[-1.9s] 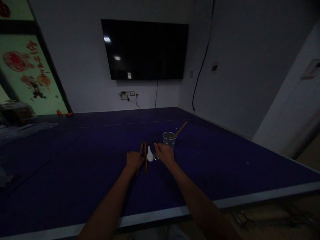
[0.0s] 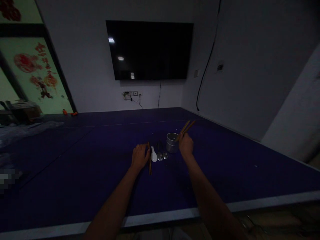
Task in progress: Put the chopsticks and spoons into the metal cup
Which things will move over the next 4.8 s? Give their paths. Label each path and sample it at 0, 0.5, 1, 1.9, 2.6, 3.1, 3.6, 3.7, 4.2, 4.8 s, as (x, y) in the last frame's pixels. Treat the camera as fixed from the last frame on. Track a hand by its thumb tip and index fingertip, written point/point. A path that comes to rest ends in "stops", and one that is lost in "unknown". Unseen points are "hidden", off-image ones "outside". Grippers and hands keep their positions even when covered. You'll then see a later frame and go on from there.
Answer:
pair of wooden chopsticks: (185, 132) (184, 132) (180, 130) (176, 129) stops
pair of wooden chopsticks: (150, 159) (150, 159) (150, 159) (150, 159) (150, 159) (150, 159) (149, 157) (149, 157) (150, 157) (144, 155)
pair of wooden chopsticks: (183, 129) (187, 131) (184, 129) (180, 128) (177, 128) stops
left hand: (149, 150)/(148, 146) (148, 151)/(147, 146) (148, 151)/(147, 147) (148, 152)/(147, 147) (146, 152)/(146, 147) (146, 153)/(146, 152) (151, 157)/(145, 160) (153, 159)/(146, 161) (153, 162)/(147, 161) (148, 159)/(143, 160)
right hand: (181, 135)/(182, 137) (183, 135)/(183, 137) (179, 135)/(178, 137) (182, 138)/(178, 134) (181, 138)/(175, 134) (181, 138)/(177, 133) (182, 138)/(180, 132) (182, 138)/(181, 132) (185, 138)/(187, 131) (164, 145)/(160, 137)

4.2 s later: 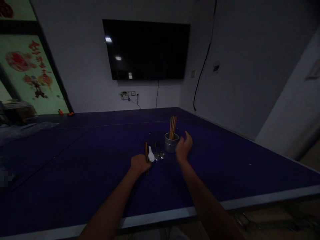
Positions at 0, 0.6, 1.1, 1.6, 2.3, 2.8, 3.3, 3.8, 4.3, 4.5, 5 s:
pair of wooden chopsticks: (147, 157) (141, 155) (140, 156) (140, 155) (140, 155) (140, 155) (140, 154) (152, 147) (163, 139) (198, 129) (193, 124)
left hand: (151, 162)/(144, 161) (146, 159)/(141, 160) (144, 159)/(140, 159) (143, 160)/(140, 159) (143, 160)/(140, 159) (142, 159)/(139, 159) (142, 158)/(139, 159) (152, 149)/(154, 155) (149, 146)/(152, 153) (140, 145)/(143, 153) (139, 146)/(140, 154)
right hand: (183, 138)/(184, 131) (161, 145)/(158, 137) (159, 146)/(155, 139) (159, 147)/(154, 140) (158, 147)/(153, 142) (158, 147)/(153, 142) (157, 147)/(152, 143) (154, 143)/(151, 151) (163, 137)/(159, 140) (191, 130)/(185, 130) (191, 123)/(187, 126)

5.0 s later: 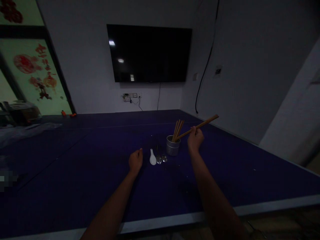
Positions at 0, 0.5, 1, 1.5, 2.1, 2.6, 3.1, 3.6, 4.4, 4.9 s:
pair of wooden chopsticks: (197, 127) (185, 131) (184, 132) (183, 133) (180, 131) (178, 131) (178, 131) hidden hidden hidden
left hand: (141, 149)/(142, 157) (144, 150)/(144, 157) (144, 150)/(144, 158) (144, 151)/(144, 158) (144, 151)/(144, 158) (144, 150)/(144, 158) (144, 151)/(144, 158) (154, 159)/(151, 154) (155, 163)/(154, 155) (152, 159)/(153, 152)
right hand: (195, 126)/(190, 129) (182, 134)/(181, 138) (178, 136)/(178, 140) (181, 141)/(178, 142) (183, 139)/(181, 134) (182, 139)/(177, 135) (183, 138)/(181, 132) (168, 143)/(162, 138) (161, 156)/(157, 155) (160, 156)/(157, 154)

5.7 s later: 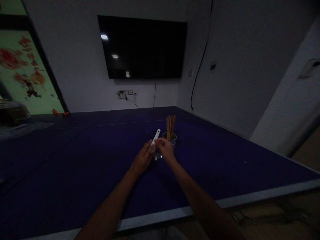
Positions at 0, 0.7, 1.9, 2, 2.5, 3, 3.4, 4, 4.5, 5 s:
white ceramic spoon: (155, 139) (175, 133) (173, 136) stops
metal spoon: (155, 157) (155, 157) (155, 157) (155, 157) (153, 155) (153, 152) (147, 143) (147, 148) (145, 149) (156, 144)
left hand: (152, 156)/(155, 145) (151, 156)/(152, 144) (151, 156)/(153, 147) (151, 157)/(153, 149) (146, 152)/(147, 151) (146, 153)/(146, 152) (147, 152)/(147, 153) (147, 152)/(148, 145) (145, 152)/(147, 150) (145, 150)/(146, 143)
right hand: (155, 140)/(155, 143) (176, 133)/(174, 134) (172, 136)/(174, 131) (173, 136)/(174, 130) (151, 150)/(153, 149) (151, 157)/(156, 156) (149, 154)/(151, 151) (149, 154)/(146, 148) (144, 154)/(143, 147) (156, 141)/(152, 140)

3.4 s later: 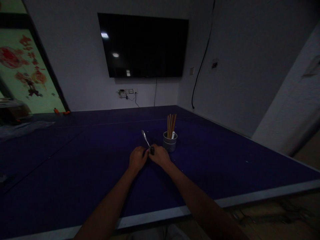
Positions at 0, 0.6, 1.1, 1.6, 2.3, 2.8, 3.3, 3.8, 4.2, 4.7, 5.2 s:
metal spoon: (147, 141) (147, 147) (146, 148) (156, 143) (182, 132) (177, 135) stops
metal spoon: (159, 153) (159, 153) (159, 153) (159, 153) (159, 153) (159, 153) (157, 148) (157, 150) (143, 140) (145, 146) (151, 147)
left hand: (148, 151)/(147, 152) (147, 150)/(149, 143) (145, 150)/(147, 148) (146, 149)/(146, 142) (145, 150)/(147, 142) (146, 150)/(148, 144) (146, 150)/(148, 148) (147, 151)/(149, 149) (148, 150)/(148, 146) (145, 149)/(147, 149) (149, 152)/(150, 150)
right hand: (149, 153)/(151, 150) (149, 153)/(146, 147) (145, 152)/(143, 145) (156, 140)/(153, 138) (182, 130)/(177, 132) (179, 132)/(186, 128) (154, 151)/(157, 151) (158, 152)/(160, 152) (151, 151)/(150, 148) (149, 149)/(146, 142) (154, 145)/(150, 144)

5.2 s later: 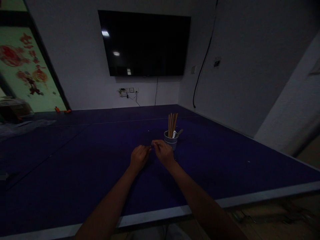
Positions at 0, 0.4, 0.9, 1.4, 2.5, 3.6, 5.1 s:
metal cup: (171, 141) (171, 141) (171, 141) (171, 141) (174, 137) (187, 140) (187, 140)
white ceramic spoon: (174, 134) (174, 134) hidden hidden (178, 134) (192, 134) (192, 134)
metal spoon: (179, 133) hidden hidden hidden (182, 133) (197, 133) (197, 133)
metal spoon: (151, 146) (181, 130) (179, 133) hidden hidden hidden hidden
left hand: (149, 151)/(150, 149) (151, 152)/(148, 156) (150, 152)/(147, 156) (150, 152)/(147, 157) (150, 151)/(147, 156) (137, 151)/(140, 154) (139, 149)/(143, 150)
right hand: (154, 144)/(151, 144) (179, 131)/(176, 131) (174, 132)/(174, 133) (172, 134)/(172, 136) (169, 139)/(180, 134) (157, 147)/(153, 149) (158, 148)/(156, 152)

